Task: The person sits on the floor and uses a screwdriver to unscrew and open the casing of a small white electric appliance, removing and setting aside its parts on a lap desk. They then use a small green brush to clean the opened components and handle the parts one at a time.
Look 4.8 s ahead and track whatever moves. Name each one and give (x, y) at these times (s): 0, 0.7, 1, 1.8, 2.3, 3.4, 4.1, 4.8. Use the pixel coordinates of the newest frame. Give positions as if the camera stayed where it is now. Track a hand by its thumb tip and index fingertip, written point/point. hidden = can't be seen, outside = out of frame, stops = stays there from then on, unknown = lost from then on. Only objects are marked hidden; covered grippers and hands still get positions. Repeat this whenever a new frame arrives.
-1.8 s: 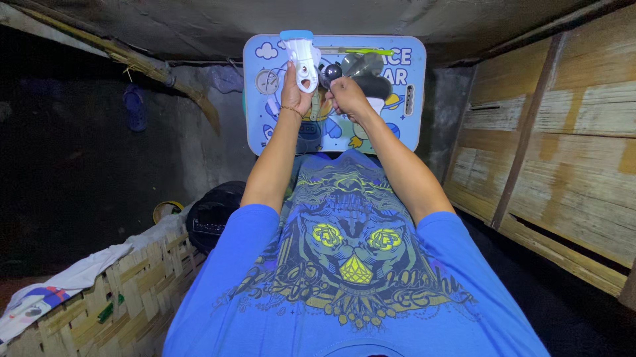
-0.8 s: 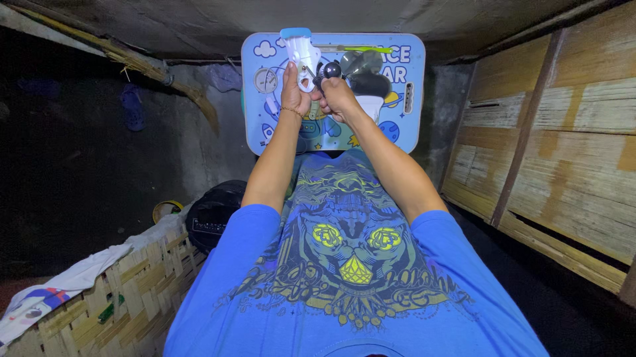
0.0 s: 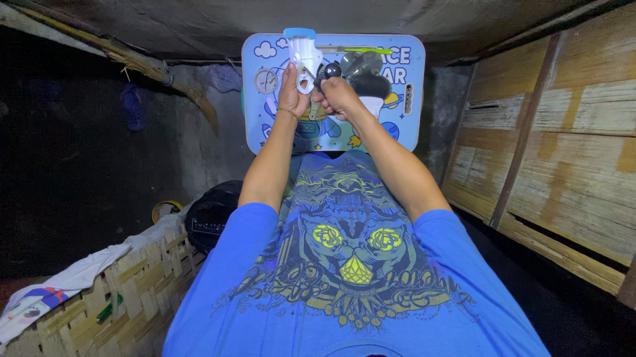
white clamp with blue pad: (303, 59) (317, 77) (316, 82) (317, 68) (323, 62) (335, 53) (333, 56) (326, 56)
black-handled screwdriver: (317, 83) (329, 79) (323, 78) (337, 68) (340, 70) (341, 60) stops
left hand: (290, 55)/(296, 50) (303, 63)/(319, 65) (311, 67)/(317, 70) (303, 51)/(320, 56) (307, 49)/(325, 53) (321, 46)/(336, 48) (321, 46)/(335, 49) (306, 46)/(327, 43)
right hand: (321, 80)/(316, 91) (336, 79)/(334, 76) (329, 76)/(325, 78) (339, 79)/(337, 69) (330, 74)/(335, 78) (332, 67)/(335, 69) (337, 64)/(339, 62) (335, 64)/(338, 59)

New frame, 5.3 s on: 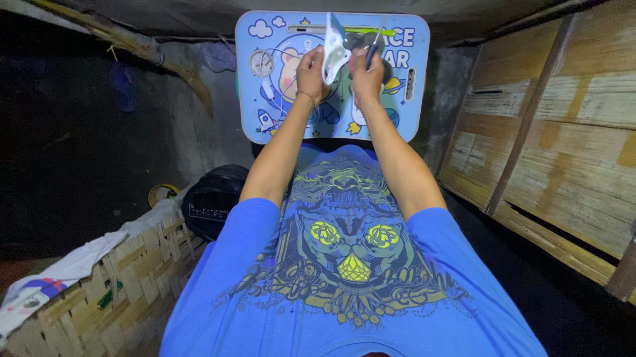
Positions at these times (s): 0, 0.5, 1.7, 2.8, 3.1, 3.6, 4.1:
white clamp with blue pad: (334, 50) (352, 48) (360, 66) (299, 109) (294, 102) stops
black-handled screwdriver: (373, 49) (364, 60) (369, 66) (347, 105) (333, 103) (324, 104) (330, 106)
left hand: (324, 35)/(328, 33) (348, 49)/(343, 36) (366, 71)/(352, 62) (296, 107)/(292, 100) (290, 102)/(285, 95) (291, 104)/(285, 91) (288, 107)/(266, 87)
right hand: (358, 42)/(354, 44) (358, 48)/(356, 41) (349, 67)/(349, 60) (331, 103)/(335, 105) (317, 102)/(322, 101) (311, 105)/(317, 103) (318, 104)/(324, 100)

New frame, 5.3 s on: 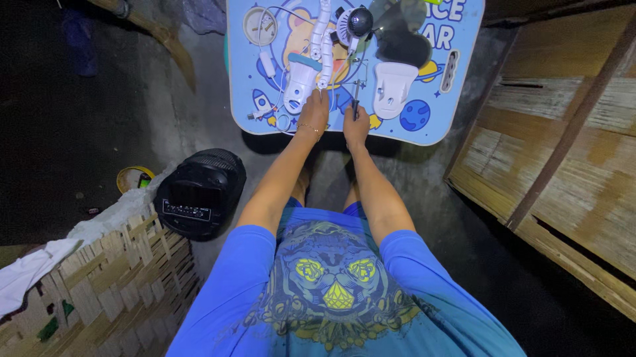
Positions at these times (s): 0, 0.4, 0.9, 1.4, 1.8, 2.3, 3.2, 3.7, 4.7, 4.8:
lime green toothbrush: (431, 2) (431, 2) (431, 2) (431, 2) (431, 2) (431, 2) (431, 2) (431, 2) (431, 2) outside
left hand: (324, 101)/(325, 80) (322, 107)/(330, 79) (320, 111)/(325, 80) (317, 114)/(322, 89) (309, 113)/(315, 90) (298, 131)/(300, 102) (338, 112)/(344, 99) (379, 98)/(385, 85) (374, 88)/(375, 65) (373, 90)/(374, 67)
right hand: (346, 95)/(349, 97) (338, 103)/(349, 100) (345, 101)/(355, 95) (345, 100)/(358, 91) (351, 107)/(357, 99) (362, 125)/(368, 119) (358, 115)/(360, 105) (400, 79)/(400, 67) outside (414, 8)/outside

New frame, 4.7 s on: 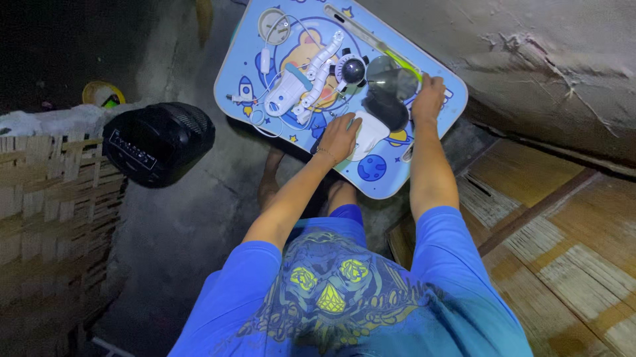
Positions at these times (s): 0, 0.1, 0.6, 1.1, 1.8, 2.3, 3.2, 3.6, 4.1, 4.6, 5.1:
white clamp with blue pad: (286, 91) (286, 91) (286, 91) (286, 91) (303, 90) (305, 91) (304, 80) (314, 82) (314, 78) (316, 81) (316, 84)
lime green toothbrush: (404, 63) (406, 67) (417, 85) (359, 124) (335, 121) (327, 108) (336, 99) (349, 93) (349, 101) (328, 111) (352, 104)
left hand: (356, 133)/(364, 114) (354, 134)/(363, 115) (366, 126)/(368, 108) (357, 84)/(350, 69) (305, 94)/(293, 68) (304, 75)/(299, 65) (320, 59)/(329, 52) (330, 57)/(338, 50) (328, 53)/(330, 47) (329, 59)/(332, 51) (328, 59)/(332, 49)
right hand: (422, 74)/(424, 57) (419, 84)/(425, 67) (410, 107)/(420, 106) (360, 131)/(365, 123) (333, 134)/(335, 130) (343, 123)/(345, 114) (364, 111)/(362, 100) (382, 105)/(380, 95) (374, 115)/(375, 106) (358, 122)/(357, 113) (383, 115)/(381, 105)

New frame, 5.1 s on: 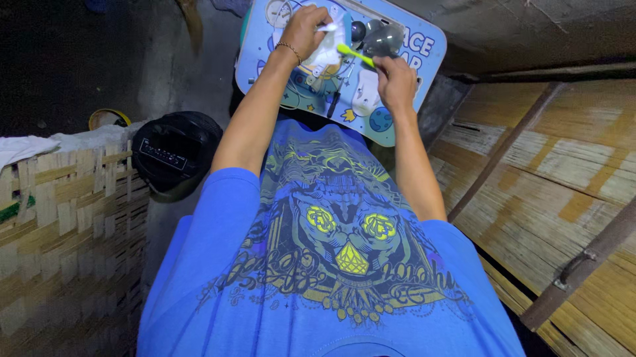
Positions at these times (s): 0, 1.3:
lime green toothbrush: (359, 57) (355, 41)
right hand: (378, 69)/(376, 61) (365, 63)/(366, 54)

